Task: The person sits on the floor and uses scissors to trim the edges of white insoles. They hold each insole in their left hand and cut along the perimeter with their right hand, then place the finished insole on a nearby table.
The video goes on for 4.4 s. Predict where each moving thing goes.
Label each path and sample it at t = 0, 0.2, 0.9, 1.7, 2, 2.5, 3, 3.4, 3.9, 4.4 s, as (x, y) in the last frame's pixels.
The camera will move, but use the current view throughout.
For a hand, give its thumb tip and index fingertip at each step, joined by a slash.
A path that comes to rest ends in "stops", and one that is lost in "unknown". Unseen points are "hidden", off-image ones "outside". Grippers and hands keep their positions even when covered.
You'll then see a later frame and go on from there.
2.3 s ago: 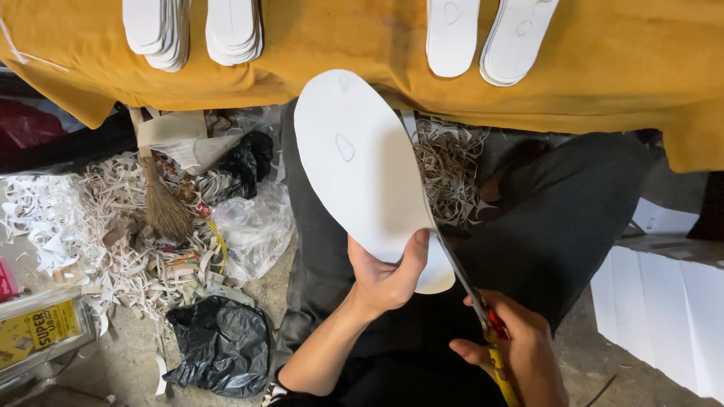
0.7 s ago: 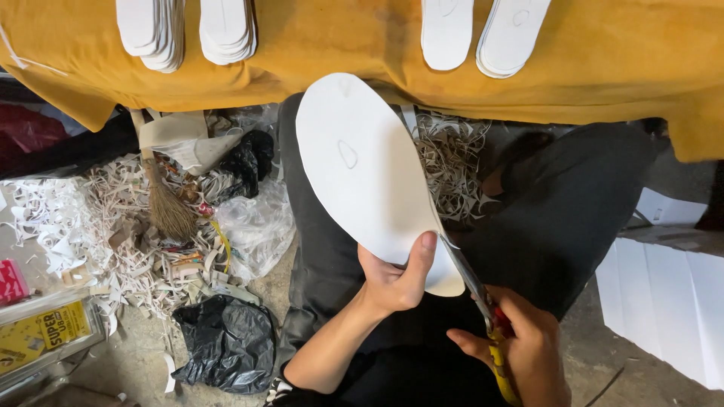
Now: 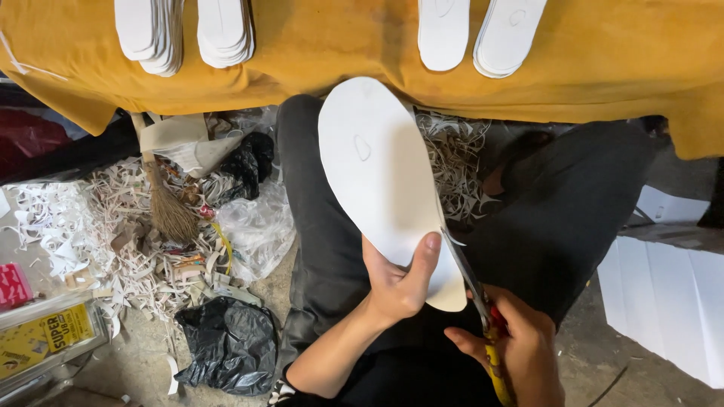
left hand: (432, 235)/(405, 187) (432, 237)/(405, 191) (434, 238)/(431, 205) (423, 242)/(408, 281) (425, 243)/(410, 281) (429, 247)/(413, 281) (429, 249)/(420, 280) (435, 249)/(424, 282) (430, 216)/(412, 250) (427, 221)/(433, 219)
right hand: (446, 327)/(473, 291) (448, 327)/(474, 294) (450, 322)/(474, 292) (443, 332)/(462, 301) (442, 330)/(465, 303) (442, 328)/(459, 309) (438, 326)/(448, 308) (443, 336)/(453, 305) (441, 331)/(460, 309) (438, 331)/(450, 301)

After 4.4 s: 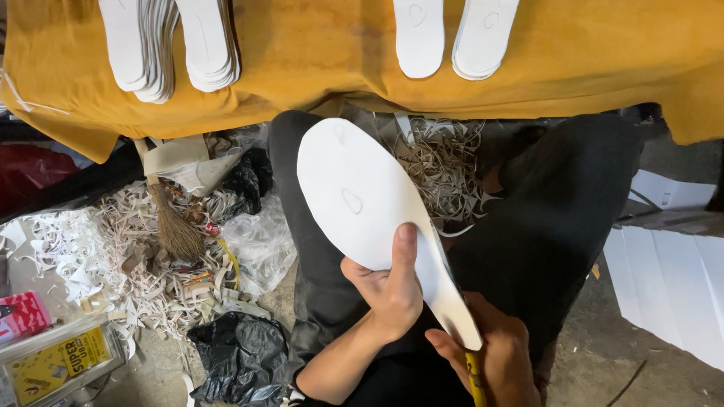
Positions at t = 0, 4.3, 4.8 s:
white rough-cut insole sheet: hidden (666, 92) (454, 271)
left hand: (405, 228)/(412, 226) (635, 184)/(639, 121) (442, 307)/(446, 258)
right hand: (431, 336)/(444, 304) (470, 272)/(461, 257) (475, 276)/(485, 235)

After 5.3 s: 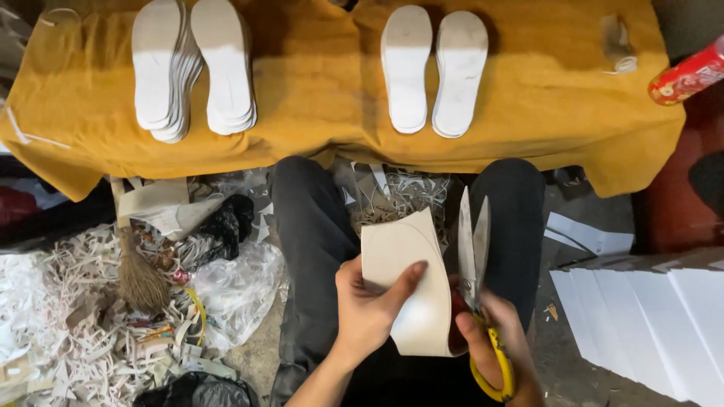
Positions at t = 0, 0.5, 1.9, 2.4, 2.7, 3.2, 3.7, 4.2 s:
white rough-cut insole sheet: (409, 285) (394, 276) (404, 270) (409, 270) (410, 274) (410, 276) (415, 292) (417, 297)
left hand: (420, 266)/(411, 278) (400, 250)/(390, 259) (418, 255)/(393, 289) (430, 261)/(390, 299) (430, 265)/(392, 297) (430, 270)/(384, 297) (429, 275)/(421, 288) (433, 271)/(406, 300)
right hand: (459, 311)/(447, 281) (451, 350)/(445, 322) (455, 346)/(464, 317) (458, 350)/(465, 326) (458, 348)/(469, 324) (455, 345)/(468, 323) (455, 350)/(469, 319) (456, 350)/(469, 316)

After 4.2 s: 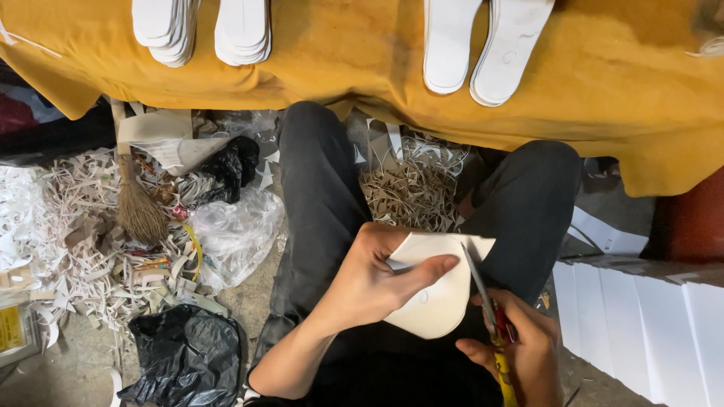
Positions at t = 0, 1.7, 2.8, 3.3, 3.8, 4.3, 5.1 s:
white rough-cut insole sheet: (433, 285) (402, 265) (396, 256) (382, 249) (374, 251) (376, 253) (377, 244)
left hand: (457, 260)/(419, 286) (412, 360)/(421, 343) (459, 255)/(468, 294) (438, 236)/(450, 274) (436, 243)/(452, 266) (440, 243)/(453, 272) (458, 248)/(448, 279)
right hand: (457, 337)/(476, 303) (467, 294)/(466, 279) (461, 311)/(463, 272) (449, 340)/(454, 288) (450, 335)/(459, 293) (449, 338)/(461, 288) (446, 332)/(471, 297)

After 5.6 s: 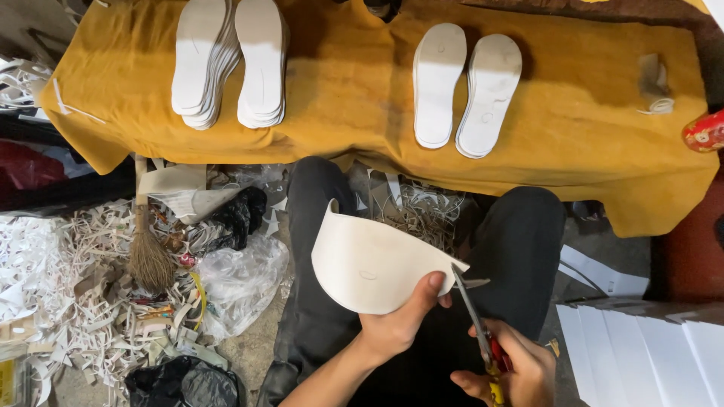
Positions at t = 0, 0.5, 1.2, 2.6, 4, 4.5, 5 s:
white rough-cut insole sheet: (376, 263) (380, 253) (381, 256) (390, 239) (390, 241) (394, 248) (396, 250)
left hand: (442, 273)/(447, 299) (444, 277)/(449, 298) (442, 288)/(430, 294) (449, 299)/(440, 236) (411, 280)/(372, 249) (415, 283)/(377, 250) (414, 284)/(378, 252)
right hand: (451, 365)/(472, 335) (457, 366)/(474, 339) (456, 364)/(481, 336) (457, 368)/(481, 331) (446, 373)/(450, 341) (440, 375)/(457, 354) (440, 373)/(460, 340)

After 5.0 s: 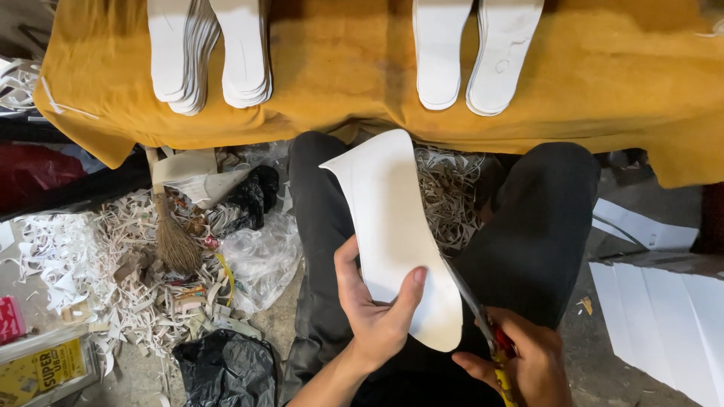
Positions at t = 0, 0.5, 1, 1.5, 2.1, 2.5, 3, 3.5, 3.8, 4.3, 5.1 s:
white rough-cut insole sheet: (395, 235) (398, 236) (403, 237) (412, 242) (413, 233) (407, 243) (411, 242) (416, 246) (419, 247) (424, 251) (454, 267)
left hand: (417, 271)/(375, 238) (422, 277)/(376, 242) (424, 278)/(380, 241) (433, 281)/(395, 248) (424, 250)/(408, 280) (424, 259)/(390, 304) (428, 258)/(397, 302) (434, 260)/(400, 306) (437, 259)/(406, 305) (443, 266)/(404, 310) (463, 272)/(459, 242)
right hand: (455, 353)/(477, 318) (454, 362)/(475, 318) (455, 356)/(478, 317) (454, 357)/(476, 315) (450, 367)/(474, 321) (446, 370)/(469, 325) (451, 380)/(474, 322) (450, 369)/(472, 329) (449, 363)/(468, 325) (447, 367)/(464, 321) (484, 346)/(484, 319)

